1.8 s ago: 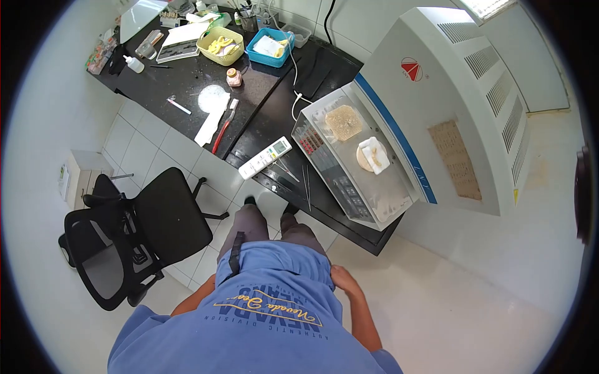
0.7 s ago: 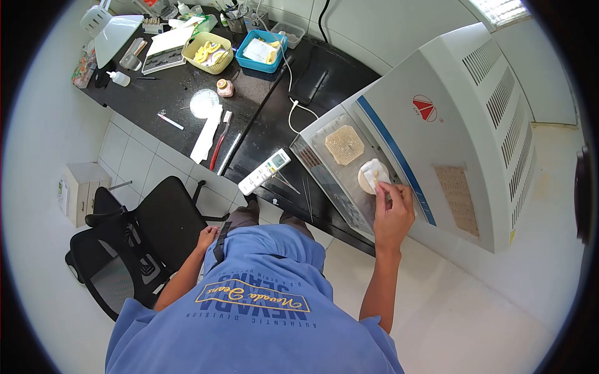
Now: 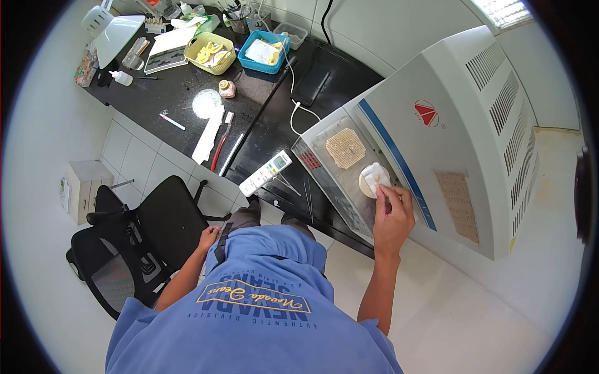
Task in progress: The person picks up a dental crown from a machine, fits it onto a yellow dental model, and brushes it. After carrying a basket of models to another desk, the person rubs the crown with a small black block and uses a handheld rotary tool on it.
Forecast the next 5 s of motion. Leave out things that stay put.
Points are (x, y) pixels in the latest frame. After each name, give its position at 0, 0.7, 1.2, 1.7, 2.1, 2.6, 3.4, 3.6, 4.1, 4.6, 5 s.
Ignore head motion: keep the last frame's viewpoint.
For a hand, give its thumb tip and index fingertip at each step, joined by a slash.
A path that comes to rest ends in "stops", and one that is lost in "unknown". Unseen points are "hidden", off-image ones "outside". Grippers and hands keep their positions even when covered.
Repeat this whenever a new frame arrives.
small single dental crown: hidden hidden hidden (339, 212) (277, 211) (214, 213) (173, 211) (171, 209) (190, 198) hidden hidden
left hand: (218, 227)/(220, 228) (218, 228)/(220, 229) (213, 229)/(214, 227) (229, 198)/(237, 189) (263, 217)/(267, 203) (199, 216)/(197, 210) (159, 214)/(158, 205) (157, 215)/(157, 206) (183, 202)/(180, 197) (198, 161)/(202, 154) (167, 127)/(171, 123)
right hand: (380, 193)/(383, 186) (376, 184)/(383, 177) (382, 182)/(384, 179) (332, 219)/(347, 196) (273, 219)/(278, 205) (218, 216)/(218, 202) (165, 214)/(174, 207) (165, 214)/(169, 206) (188, 193)/(191, 197) (221, 160)/(222, 160) (261, 65)/(264, 66)

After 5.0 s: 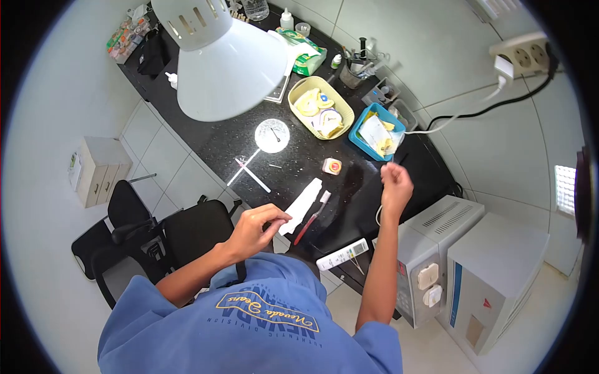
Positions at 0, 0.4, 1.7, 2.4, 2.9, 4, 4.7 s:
multi-tooth dental crown bridge: hidden hidden hidden hidden hidden (426, 322) (411, 322)
yellow dental arch model: (308, 102) (308, 102) (307, 101) (368, 249) (362, 281) (393, 319) (385, 319)
left hand: (282, 223)/(288, 220) (259, 209)/(265, 204) (249, 203)/(256, 201) (370, 240)/(377, 229) (371, 274)/(378, 272) (409, 311)/(417, 303) (401, 319)/(412, 316)
right hand: (385, 167)/(385, 167) (382, 142)/(385, 135) (316, 114)/(312, 104) (365, 278)/(378, 269) (438, 310)/(441, 305) (430, 328)/(429, 317) (404, 331)/(417, 319)

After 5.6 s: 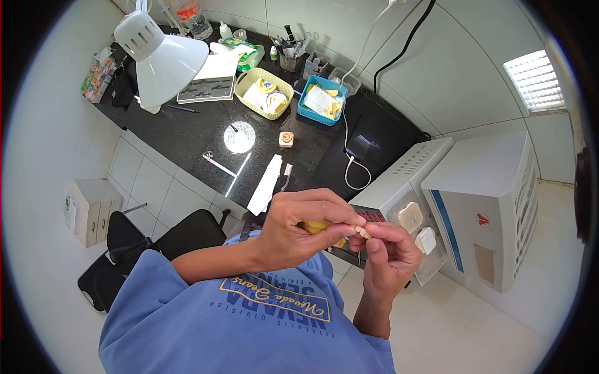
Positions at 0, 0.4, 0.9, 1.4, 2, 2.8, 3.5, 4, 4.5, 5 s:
multi-tooth dental crown bridge: (362, 232) (358, 211) (343, 189) (342, 191) (340, 197) (337, 203) (334, 210) (333, 201) (332, 180) (336, 161)
yellow dental arch model: (321, 230) (324, 210) (328, 183) (327, 178) (328, 191) (324, 198) (322, 211) (322, 197) (330, 187) (343, 166)
left hand: (349, 230)/(359, 220) (326, 190)/(345, 184) (320, 184)/(335, 158) (328, 202)/(327, 150) (328, 224)/(327, 158) (324, 233)/(323, 160) (315, 207)/(328, 181) (320, 212)/(324, 160) (320, 198)/(337, 163) (325, 188)/(331, 155)
right hand: (365, 241)/(368, 228) (358, 221)/(366, 211) (345, 199)/(352, 191) (340, 202)/(349, 196) (334, 216)/(344, 208) (339, 221)/(342, 210) (339, 215)/(339, 201) (331, 219)/(341, 196) (330, 204)/(343, 172) (329, 176)/(365, 144)

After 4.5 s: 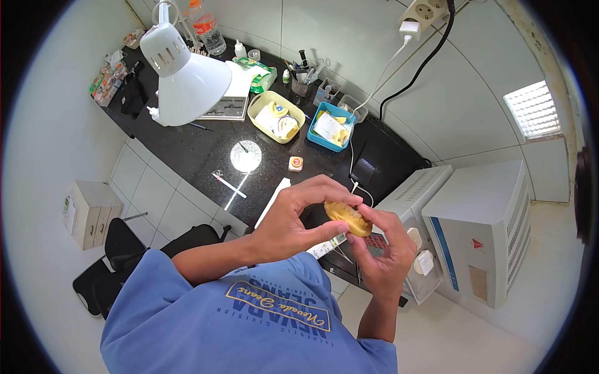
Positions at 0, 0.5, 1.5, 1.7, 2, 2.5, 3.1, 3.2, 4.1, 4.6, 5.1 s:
multi-tooth dental crown bridge: (350, 213) (355, 196) (343, 232) (341, 237) (340, 236) (337, 232) (330, 223) (329, 220) (332, 215) hidden hidden
yellow dental arch model: (348, 219) (360, 201) (358, 235) (356, 240) (353, 239) (342, 238) (336, 229) (334, 225) (334, 211) (298, 198) (274, 186)
yellow opposing dental model: hidden hidden hidden hidden hidden hidden hidden hidden (274, 107) (291, 203) (271, 177)
red toothbrush: (287, 191) (287, 191) (287, 191) (287, 191) (287, 191) (287, 191) (287, 191) (287, 191) (287, 191) (287, 191) (289, 204)
left hand: (340, 228)/(356, 199) (344, 220)/(351, 192) (334, 249)/(336, 227) (330, 254)/(334, 231) (326, 250)/(332, 235) (316, 247)/(324, 233) (315, 232)/(325, 214) (316, 232)/(327, 215) (271, 118)/(272, 116) (296, 187)/(303, 201) (271, 174)/(279, 173)
right hand: (346, 233)/(360, 207) (349, 210)/(378, 180) (329, 255)/(379, 202) (326, 261)/(377, 207) (328, 262)/(376, 207) (329, 256)/(366, 209) (333, 239)/(358, 202) (333, 235)/(351, 200) (335, 212)/(348, 198) (300, 200)/(305, 187) (290, 214)/(297, 208)

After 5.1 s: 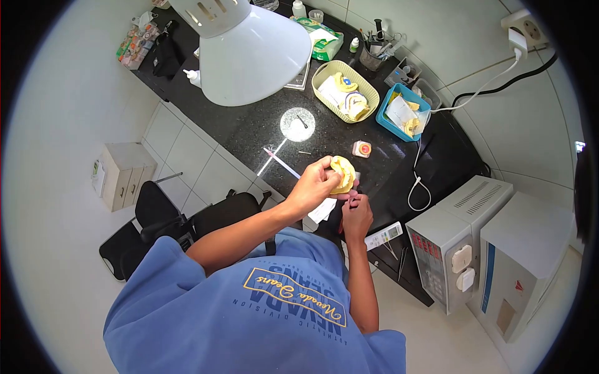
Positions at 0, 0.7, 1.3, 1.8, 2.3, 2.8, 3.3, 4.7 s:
yellow dental arch model: (343, 181) (351, 195) (345, 193) (338, 183) (327, 155) (302, 127) (341, 85) (355, 314)
yellow opposing dental model: (342, 170) (349, 184) (343, 182) (336, 173) (324, 145) (299, 119) hidden hidden
red toothbrush: (352, 196) (366, 215) (362, 214) (366, 216) (361, 218) (366, 183) (363, 189) (363, 189)
pale yellow plastic basket: (345, 92) (345, 92) (345, 92) (345, 92) (345, 92) (345, 92) (353, 96) (356, 321)
left hand: (343, 168)/(350, 166) (352, 186)/(358, 177) (346, 185)/(353, 180) (336, 175)/(344, 169) (324, 145)/(333, 145) (301, 128)/(299, 127) (330, 81)/(330, 71) (350, 313)/(371, 299)
right hand: (347, 203)/(356, 198) (363, 222)/(355, 222) (366, 222)/(357, 222) (368, 225)/(358, 226) (362, 225)/(355, 226) (369, 173)/(375, 176) (364, 111)/(371, 122) (359, 339)/(365, 333)

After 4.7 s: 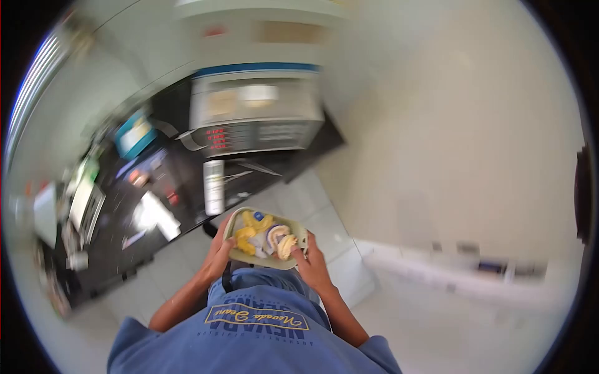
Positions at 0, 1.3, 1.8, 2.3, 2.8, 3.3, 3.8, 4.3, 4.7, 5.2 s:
yellow dental arch model: (246, 237) (432, 279) (451, 257) (474, 211) (470, 154) (445, 93) (432, 79) stops
pale yellow plastic basket: (266, 238) (433, 289) (455, 263) (478, 218) (474, 161) (450, 97) (433, 80) stops
cream door: (440, 159) (438, 120) (400, 82) (332, 125) (402, 237) (433, 236) (416, 206) stops
black office chair with peeling seat: hidden (444, 173) (444, 173) (444, 173) (444, 173) (444, 173) (444, 173) (444, 173) (416, 175) hidden
left hand: (235, 242)/(238, 214) (413, 267)/(424, 252) (413, 256)/(422, 243) (406, 232)/(387, 225) (424, 220)/(409, 219) (406, 226)/(399, 231) (406, 253)/(400, 261) (415, 210)/(410, 217) (421, 203)/(418, 211) (429, 192)/(425, 197)
right hand: (298, 242)/(301, 232) (429, 305)/(428, 298) (454, 277)/(453, 269) (478, 231)/(472, 225) (480, 171)/(472, 167) (457, 105)/(449, 105) (440, 87)/(433, 91) (442, 116)/(442, 113) (442, 145)/(434, 138) (443, 147)/(441, 146)

